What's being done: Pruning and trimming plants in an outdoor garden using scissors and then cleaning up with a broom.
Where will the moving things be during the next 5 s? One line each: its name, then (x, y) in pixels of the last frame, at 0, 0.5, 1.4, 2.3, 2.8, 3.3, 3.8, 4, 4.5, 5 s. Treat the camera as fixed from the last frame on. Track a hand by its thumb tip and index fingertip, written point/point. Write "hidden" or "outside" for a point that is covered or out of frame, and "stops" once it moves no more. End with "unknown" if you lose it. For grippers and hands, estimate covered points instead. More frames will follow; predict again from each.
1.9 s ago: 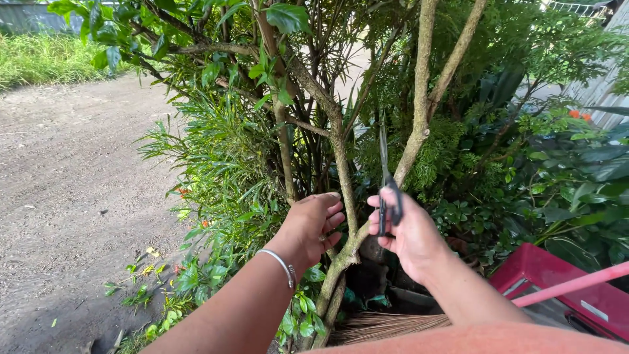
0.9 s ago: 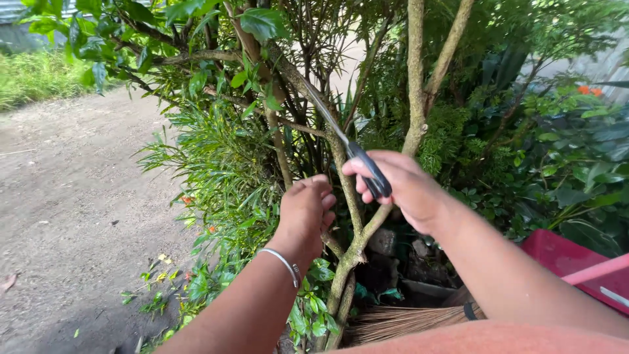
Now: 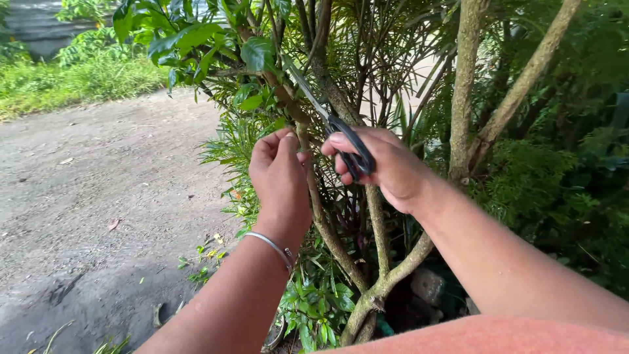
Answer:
black-handled scissors: (331, 122) (320, 138) (301, 123) (307, 123) (316, 132) (341, 169) (355, 195) (355, 189) (433, 181) (369, 227)
left hand: (290, 134)/(290, 132) (303, 157)/(304, 157) (288, 166)/(292, 164) (298, 162)/(302, 158) (300, 149)/(304, 146) (287, 132)/(292, 138) (296, 122)/(289, 117) (303, 121)/(306, 114) (324, 124)/(326, 131) (319, 147)/(312, 154)
right hand: (339, 136)/(328, 152) (328, 153)/(322, 165) (299, 143)/(297, 152) (314, 136)/(309, 154) (329, 142)/(320, 161) (348, 188)/(344, 201) (364, 210)/(355, 222) (380, 211)/(357, 221) (473, 209)/(419, 225) (371, 254)/(355, 246)

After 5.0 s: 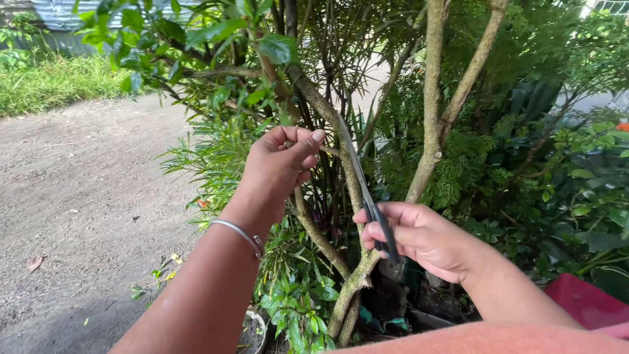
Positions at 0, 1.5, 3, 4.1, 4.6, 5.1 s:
black-handled scissors: (369, 202) (454, 131) (535, 83) (500, 86) (497, 76) (477, 69)
left hand: (319, 134)/(311, 142) (405, 170)/(392, 167) (469, 82)/(468, 87) (418, 36)/(409, 44) (427, 20)/(416, 30) (424, 23)/(418, 34)
right hand: (375, 224)/(357, 222) (468, 144)/(441, 162) (551, 98)/(508, 116) (525, 98)/(485, 127) (520, 86)/(494, 103) (493, 79)/(469, 104)

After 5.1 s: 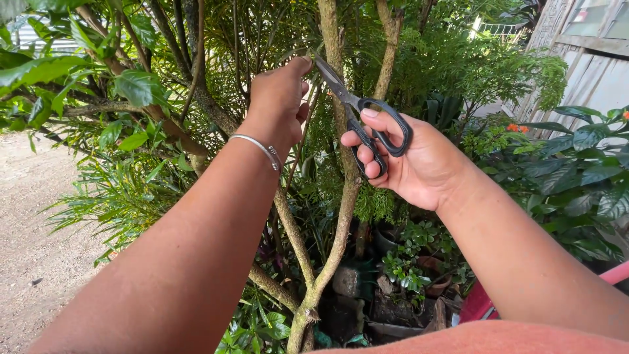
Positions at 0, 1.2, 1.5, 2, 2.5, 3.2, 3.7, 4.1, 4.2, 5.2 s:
black-handled scissors: (356, 105) (255, 203) (255, 208) (344, 124) (352, 125) (345, 92) (344, 91) (337, 129) (333, 136) (328, 93)
left hand: (308, 60)/(307, 69) (151, 173)/(152, 187) (112, 184)/(111, 198) (206, 183)/(205, 194) (218, 185)/(217, 196) (216, 190)/(217, 199) (213, 189)/(213, 197) (224, 192)/(223, 199) (230, 192)/(230, 200) (225, 188)/(225, 196)
right hand: (370, 114)/(356, 138) (264, 227)/(245, 236) (249, 234)/(233, 230) (357, 137)/(337, 157) (358, 133)/(350, 149) (352, 95)/(347, 119) (350, 96)/(348, 112) (344, 132)/(344, 147) (339, 143)/(336, 161) (335, 94)/(332, 116)

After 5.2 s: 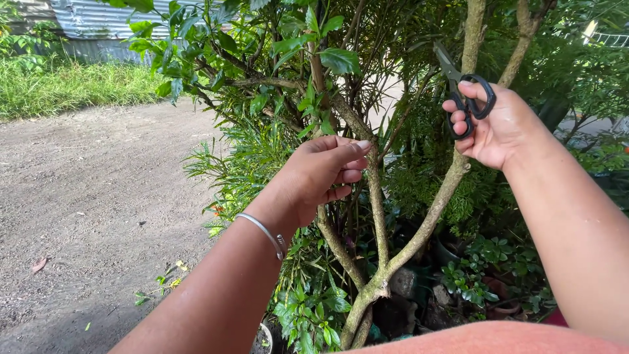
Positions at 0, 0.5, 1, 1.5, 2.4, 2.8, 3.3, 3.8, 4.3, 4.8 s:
black-handled scissors: (457, 83) (445, 84) (430, 77) (410, 154) (612, 251) outside outside outside outside outside
left hand: (365, 148)/(360, 155) (366, 146)/(360, 155) (352, 143)/(349, 151) (376, 155)/(371, 163) outside/(604, 257) outside/(607, 252) outside outside outside outside
right hand: (464, 83)/(454, 105) (453, 86)/(441, 111) (434, 77)/(424, 100) (414, 163)/(405, 173) (587, 272)/(579, 258) (615, 282)/(603, 269) outside outside outside outside

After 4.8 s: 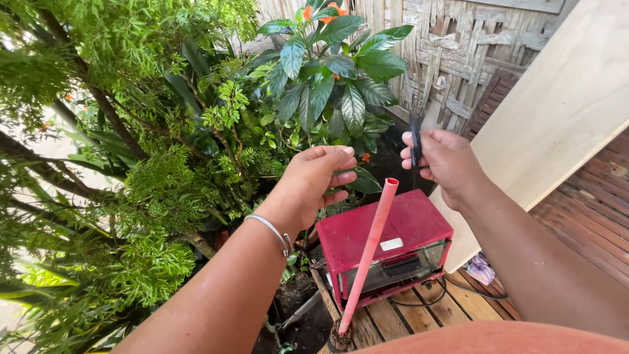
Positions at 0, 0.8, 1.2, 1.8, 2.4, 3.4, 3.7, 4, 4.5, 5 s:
black-handled scissors: (414, 120) (335, 166) (304, 107) (270, 50) (278, 60) (289, 136) (284, 162) (277, 184) (235, 234) (212, 286)
stick broom with pink handle: (354, 297) (354, 297) (354, 297) (354, 297) (354, 297) (354, 297) (354, 297) (354, 297) (333, 306) (315, 339)
left hand: (348, 151)/(348, 155) (289, 153)/(290, 155) (266, 145)/(267, 145) (241, 120)/(245, 119) (230, 122)/(232, 123) (312, 125)/(316, 139) (297, 148)/(301, 153) (287, 167)/(294, 173) (252, 222)/(258, 226) (230, 275)/(241, 276)
right hand: (411, 135)/(410, 144) (351, 194)/(343, 190) (310, 131)/(308, 139) (283, 46)/(266, 66) (281, 63)/(286, 77) (306, 152)/(302, 156) (348, 165)/(346, 162) (396, 155)/(402, 146) (356, 210)/(348, 199) (330, 239)/(322, 224)

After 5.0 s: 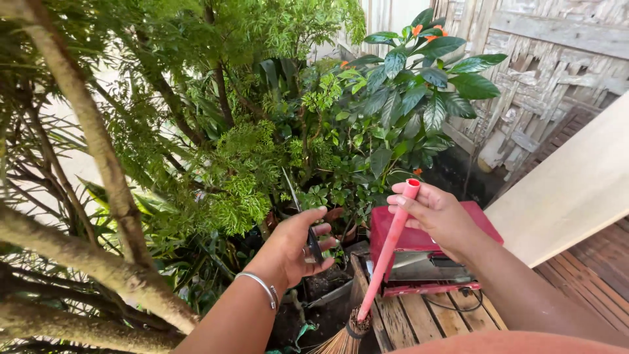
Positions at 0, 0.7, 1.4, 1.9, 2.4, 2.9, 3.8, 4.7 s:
black-handled scissors: (303, 218) (286, 349) outside outside hidden hidden hidden hidden
stick broom with pink handle: (377, 278) outside outside outside hidden hidden hidden hidden
left hand: (321, 210)/(323, 217) outside outside outside unknown
right hand: (403, 198)/(394, 188) outside outside outside unknown

